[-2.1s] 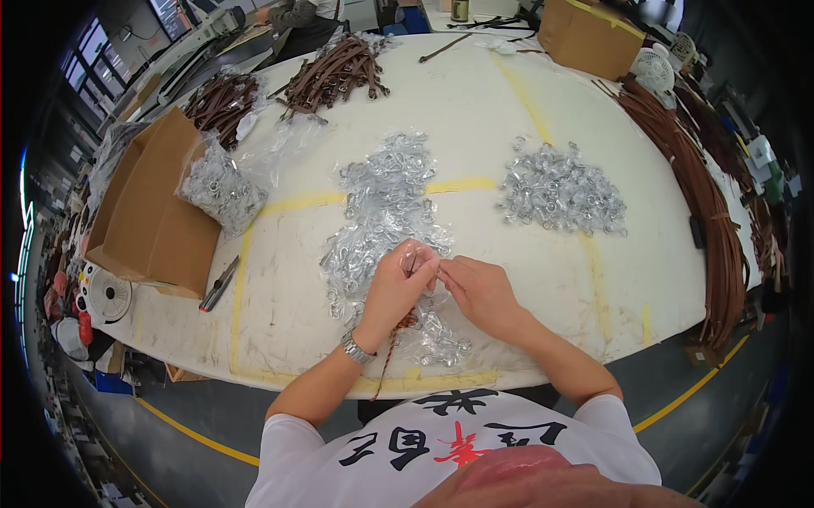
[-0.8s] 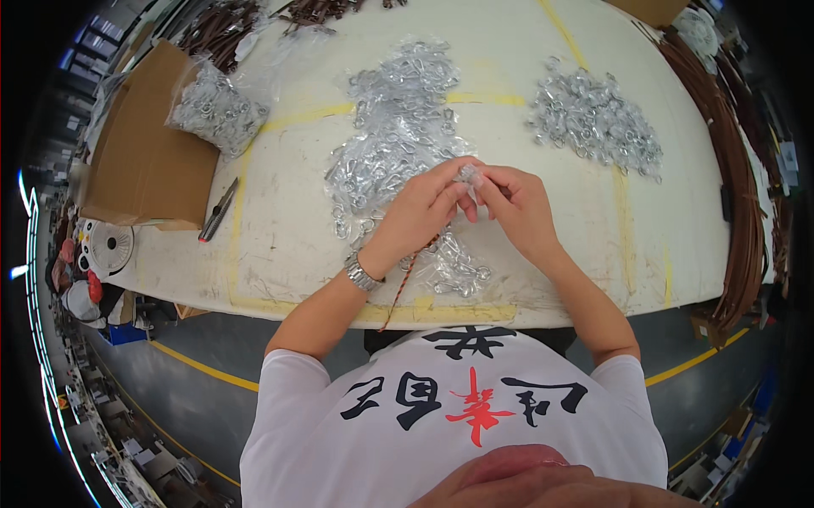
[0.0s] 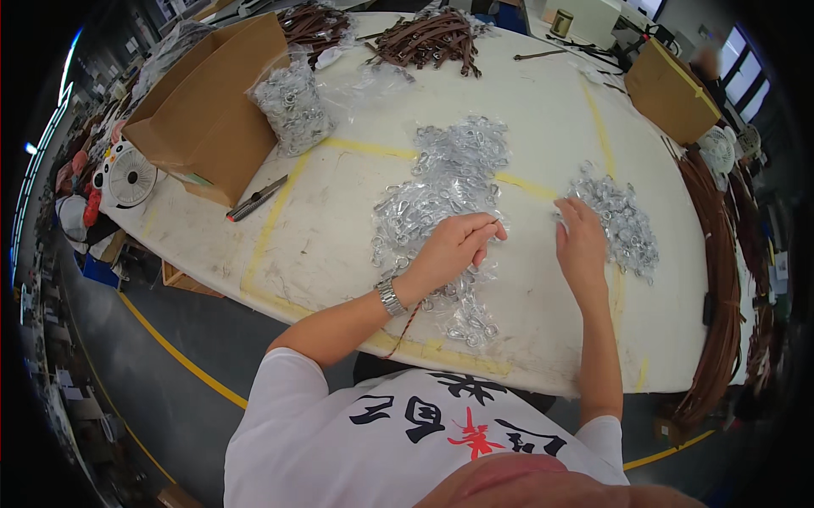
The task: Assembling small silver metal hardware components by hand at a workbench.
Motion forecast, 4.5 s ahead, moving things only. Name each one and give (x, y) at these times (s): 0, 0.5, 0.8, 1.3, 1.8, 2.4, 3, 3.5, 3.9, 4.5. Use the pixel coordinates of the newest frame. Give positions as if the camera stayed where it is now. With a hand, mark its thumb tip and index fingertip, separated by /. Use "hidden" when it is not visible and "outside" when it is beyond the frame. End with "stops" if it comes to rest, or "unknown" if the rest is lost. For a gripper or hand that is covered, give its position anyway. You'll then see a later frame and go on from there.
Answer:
small silver metal clasp in clear wrap: hidden hidden (489, 174) (493, 198) (498, 231) (494, 240) (503, 240) (503, 254) (505, 255) (494, 272)
thin awl with yellow handle: (477, 237) (477, 245) (462, 248) (459, 249) (453, 232) (461, 232) (459, 235) (461, 247) (456, 245) (466, 253)
left hand: (495, 229)/(505, 239) (496, 235)/(506, 251) (484, 223)/(497, 237) (481, 220)/(491, 233) (487, 218)/(492, 220) (487, 232)/(482, 237) (492, 236)/(481, 250) (495, 246)/(498, 239) (493, 241)/(494, 240) (497, 254)/(482, 260)
right hand: (570, 219)/(570, 202) (487, 188)/(488, 184) (493, 190)/(496, 183) (505, 207)/(506, 204) (513, 239)/(504, 235) (512, 242)/(494, 247) (513, 243)/(508, 244) (510, 260)/(505, 261) (511, 259)/(507, 259) (501, 281)/(490, 275)

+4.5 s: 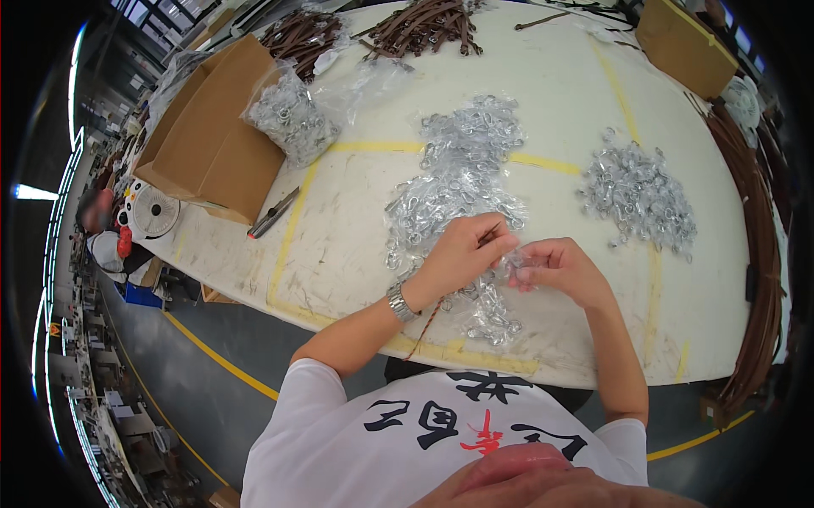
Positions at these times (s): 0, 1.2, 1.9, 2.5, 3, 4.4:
small silver metal clasp in clear wrap: (514, 262) (527, 247) (529, 240) (527, 236) (523, 237) (525, 227)
thin awl with yellow handle: (482, 244) (474, 238) (493, 258) (494, 252) (490, 253) (486, 247)
left hand: (515, 243)/(500, 250) (513, 229)/(507, 235) (525, 246)/(533, 252) (524, 243)/(532, 252) (520, 246)/(531, 250) (516, 232)/(522, 244)
right hand: (522, 271)/(511, 265) (537, 229)/(522, 242) (547, 215)/(512, 228) (541, 219)/(522, 224) (537, 219)/(518, 228) (533, 224)/(517, 227)

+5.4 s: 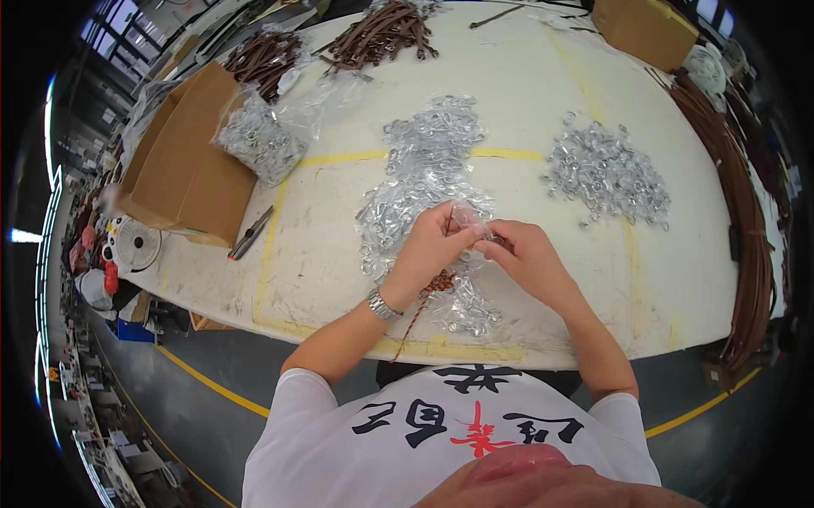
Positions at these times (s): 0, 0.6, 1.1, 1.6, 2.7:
thin awl with yellow handle: (444, 236) (446, 244) (447, 227) (454, 247) (456, 216)
left hand: (481, 229)/(475, 229) (482, 243)/(480, 238) (482, 220)/(478, 222) (475, 241)/(494, 219) (466, 206)/(479, 213)
right hand: (484, 238)/(488, 247) (495, 242)/(485, 259) (493, 236)/(489, 248) (501, 233)/(492, 240) (518, 167)/(508, 155)

